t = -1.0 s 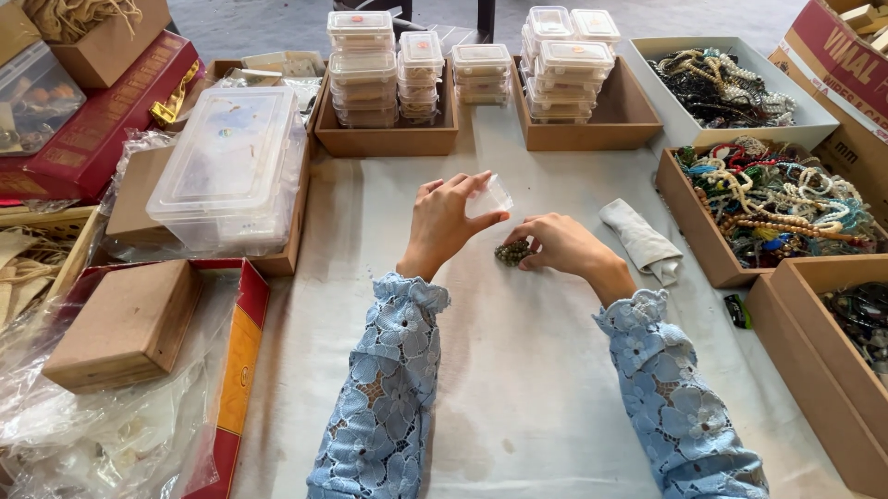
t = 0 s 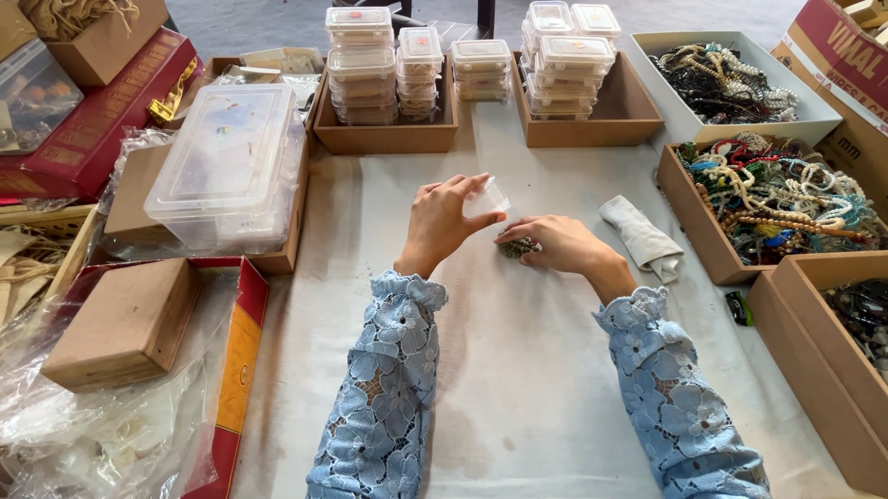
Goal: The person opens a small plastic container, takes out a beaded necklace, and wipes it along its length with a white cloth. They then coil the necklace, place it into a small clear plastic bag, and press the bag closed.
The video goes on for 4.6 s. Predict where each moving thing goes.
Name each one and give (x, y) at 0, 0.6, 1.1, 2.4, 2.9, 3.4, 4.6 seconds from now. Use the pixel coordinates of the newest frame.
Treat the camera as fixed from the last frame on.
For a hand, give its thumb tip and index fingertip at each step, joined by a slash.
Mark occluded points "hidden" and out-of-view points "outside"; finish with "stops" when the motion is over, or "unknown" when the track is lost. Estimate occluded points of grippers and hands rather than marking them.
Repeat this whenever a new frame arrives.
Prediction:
small clear plastic bag: (487, 200) (487, 211) (502, 235) (517, 241) stops
dark beaded necklace: (518, 247) (521, 242) (533, 231) (529, 243) (529, 242) (532, 243) (518, 243)
left hand: (506, 217)/(485, 174) (506, 229)/(486, 189) (517, 258)/(503, 221) (529, 259)/(516, 227) (527, 255)/(514, 225) (530, 260)/(518, 231) (530, 262)/(518, 230)
right hand: (525, 263)/(497, 240) (530, 258)/(509, 242) (540, 239)/(523, 221) (531, 224)/(536, 213) unknown

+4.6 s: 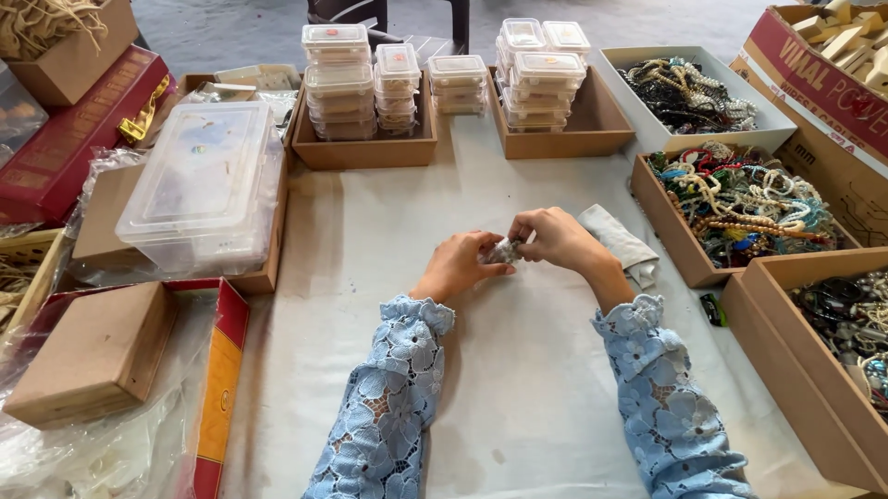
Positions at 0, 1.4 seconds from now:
small clear plastic bag: (501, 251) (520, 217)
dark beaded necklace: (501, 254) (522, 226)
left hand: (513, 273)/(501, 241) (495, 206)/(491, 193)
right hand: (519, 249)/(516, 240) (526, 200)/(523, 192)

